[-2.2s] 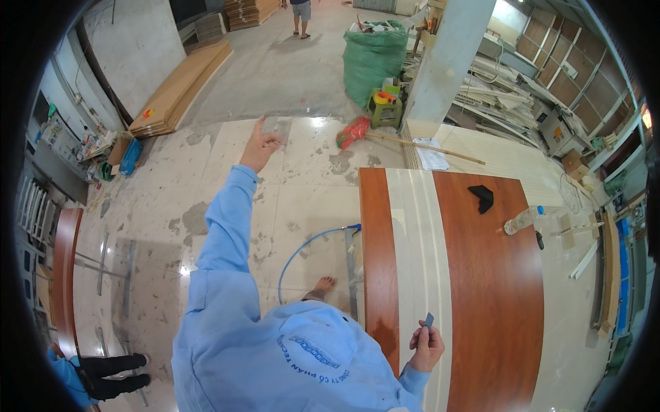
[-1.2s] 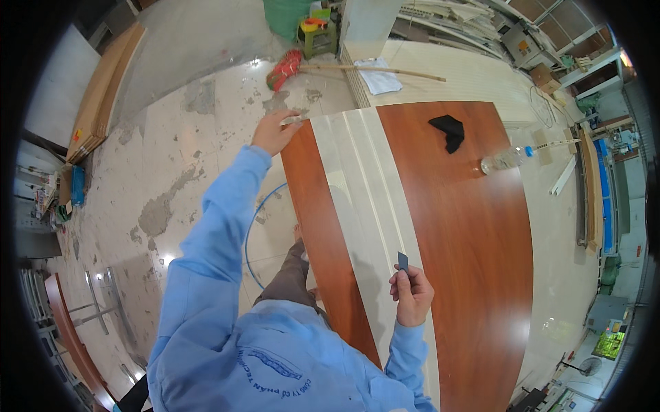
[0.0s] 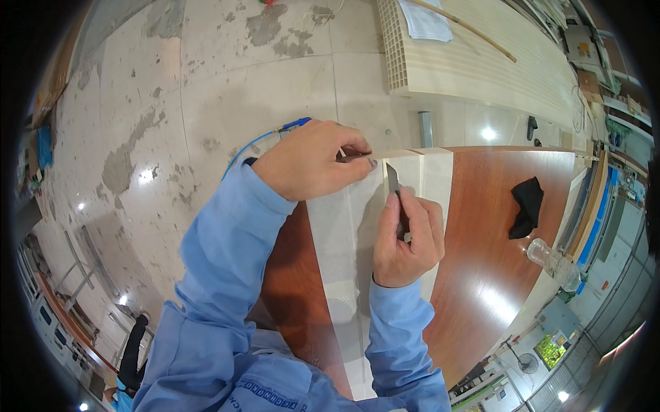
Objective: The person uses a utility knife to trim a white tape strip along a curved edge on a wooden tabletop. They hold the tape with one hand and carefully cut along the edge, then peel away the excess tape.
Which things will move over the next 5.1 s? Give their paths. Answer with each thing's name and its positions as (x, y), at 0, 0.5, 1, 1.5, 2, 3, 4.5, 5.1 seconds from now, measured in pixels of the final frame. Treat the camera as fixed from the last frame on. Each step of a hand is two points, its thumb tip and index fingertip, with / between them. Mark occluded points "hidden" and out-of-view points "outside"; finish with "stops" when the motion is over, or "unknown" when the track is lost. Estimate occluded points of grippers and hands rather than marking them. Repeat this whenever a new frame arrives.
gray utility knife blade: (394, 183) (394, 178) (393, 179) (393, 180) (392, 186) (391, 200) (390, 227) (389, 238)

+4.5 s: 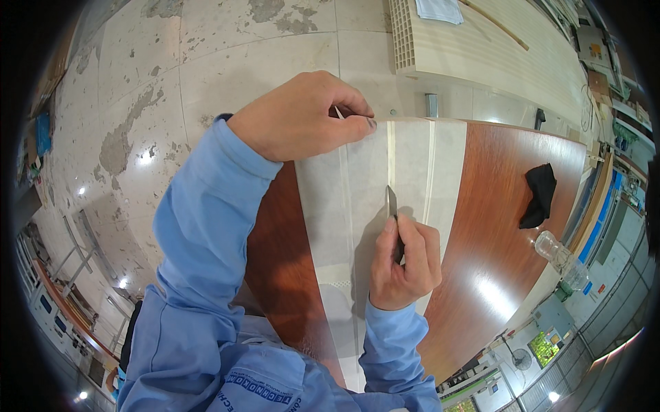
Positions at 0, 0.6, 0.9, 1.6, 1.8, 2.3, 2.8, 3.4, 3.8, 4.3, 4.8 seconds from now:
gray utility knife blade: (393, 205) (392, 217) (391, 223) (390, 236) (389, 239) (388, 247) (388, 254) (390, 249) (390, 250) (389, 255) (388, 264)
left hand: (361, 131)/(363, 118) (359, 128)/(361, 118) (358, 125)/(360, 117) (367, 90)/(369, 88) (363, 82)/(366, 83) (364, 81)/(360, 84) (353, 67)/(359, 75) (342, 97)/(328, 87) (341, 76)/(321, 79) stops
right hand: (390, 223)/(401, 209) (389, 232)/(398, 221) (389, 238)/(398, 227) (387, 249)/(397, 242) (387, 252)/(397, 244) (387, 259)/(395, 251) (386, 267)/(394, 259) (389, 261)/(395, 257) (388, 259)/(395, 256) (389, 267)/(393, 262) (387, 273)/(392, 271)

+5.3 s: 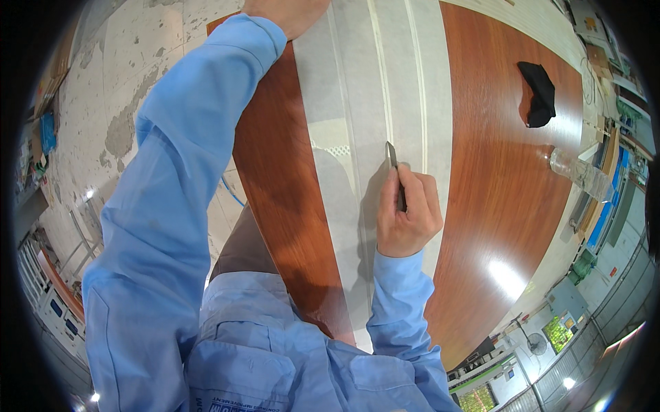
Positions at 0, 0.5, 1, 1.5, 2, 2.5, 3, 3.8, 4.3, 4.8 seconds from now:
gray utility knife blade: (393, 159) (392, 172) (391, 187) (391, 198) (393, 177) (392, 177) (391, 181) (391, 186) (399, 193) (402, 98)
left hand: outside outside outside outside outside outside outside outside outside (352, 1)/(358, 2)
right hand: (393, 173)/(399, 165) (394, 186)/(399, 178) (391, 201)/(398, 194) (392, 213)/(398, 206) (391, 193)/(399, 184) (389, 193)/(397, 183) (389, 196)/(397, 187) (390, 200)/(398, 191) (398, 208)/(404, 200) (408, 118)/(412, 104)

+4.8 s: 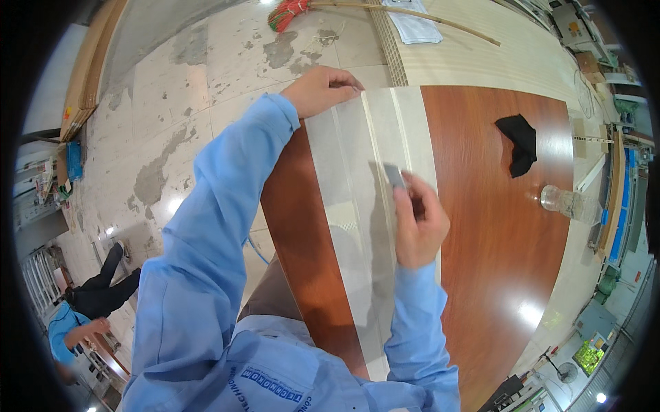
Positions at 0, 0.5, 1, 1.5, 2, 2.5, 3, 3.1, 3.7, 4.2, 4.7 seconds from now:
gray utility knife blade: (395, 178) (380, 114) (377, 114) (377, 112) (379, 113) stops
thin white tape strip: (370, 124) (370, 124) (370, 124) (370, 124) (370, 124) (370, 124) (370, 124) (370, 124) (370, 124) (370, 124) (365, 110)
left hand: (352, 93)/(357, 92) (346, 105)/(359, 100) stops
right hand: (400, 194)/(404, 182) (393, 124)/(389, 110) (392, 122)/(387, 109) (392, 119)/(387, 107) (394, 122)/(389, 106) (395, 122)/(389, 107) (396, 119)/(390, 108) (396, 118)/(390, 106) (398, 116)/(391, 111) (397, 111)/(389, 106) (396, 110)/(387, 106)

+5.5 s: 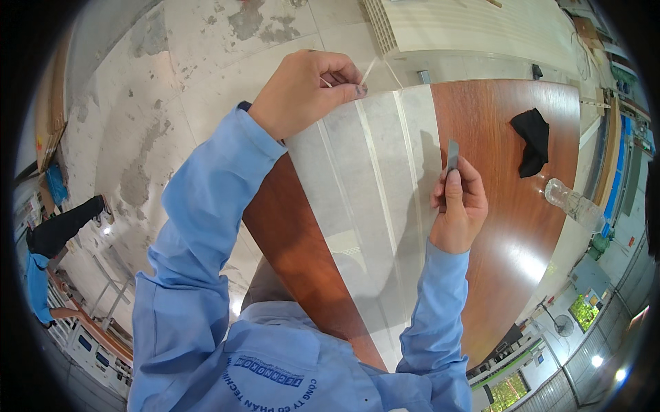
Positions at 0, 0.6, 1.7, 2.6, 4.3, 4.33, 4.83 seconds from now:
gray utility knife blade: (453, 158) (447, 162) (443, 273) (414, 266) (403, 269) (403, 269) (437, 261)
thin white tape strip: (364, 88) (350, 57) (281, 102) (279, 143) hidden hidden (370, 240)
left hand: (353, 92)/(354, 89) (333, 44)/(334, 41) (296, 121)/(271, 86) (314, 138)/(275, 104) (322, 150)/(280, 114) (322, 151)/(280, 115) (358, 255)/(384, 236)
right hand: (451, 171)/(450, 155) (447, 175)/(446, 163) (439, 282)/(443, 279) (415, 274)/(420, 272) (405, 278)/(408, 276) (405, 278)/(408, 277) (430, 272)/(435, 268)

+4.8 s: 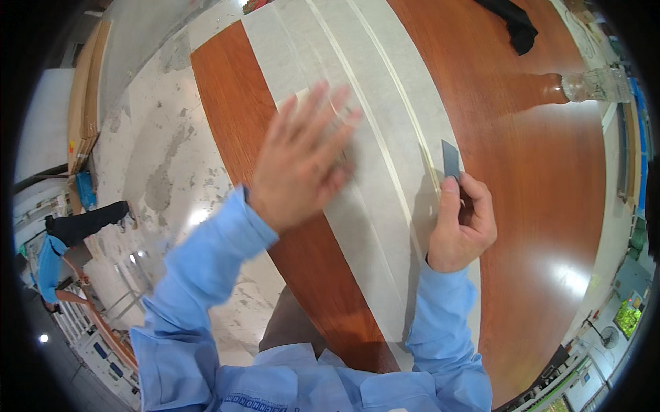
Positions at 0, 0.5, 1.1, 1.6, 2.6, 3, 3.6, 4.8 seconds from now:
gray utility knife blade: (451, 162) (445, 175) (437, 175) (389, 138) (389, 144) (389, 146) (391, 146) (391, 152)
thin white tape strip: (335, 109) (370, 224) hidden hidden hidden hidden hidden hidden
left hand: (337, 162)/(358, 112) (341, 265)/(334, 261) (269, 4)/outside outside outside unknown
right hand: (447, 184)/(453, 176) (440, 195)/(450, 184) (434, 192)/(443, 181) (396, 162)/(398, 149) (395, 165)/(397, 155) (396, 165)/(399, 158) (397, 166)/(400, 160) (397, 173)/(399, 162)

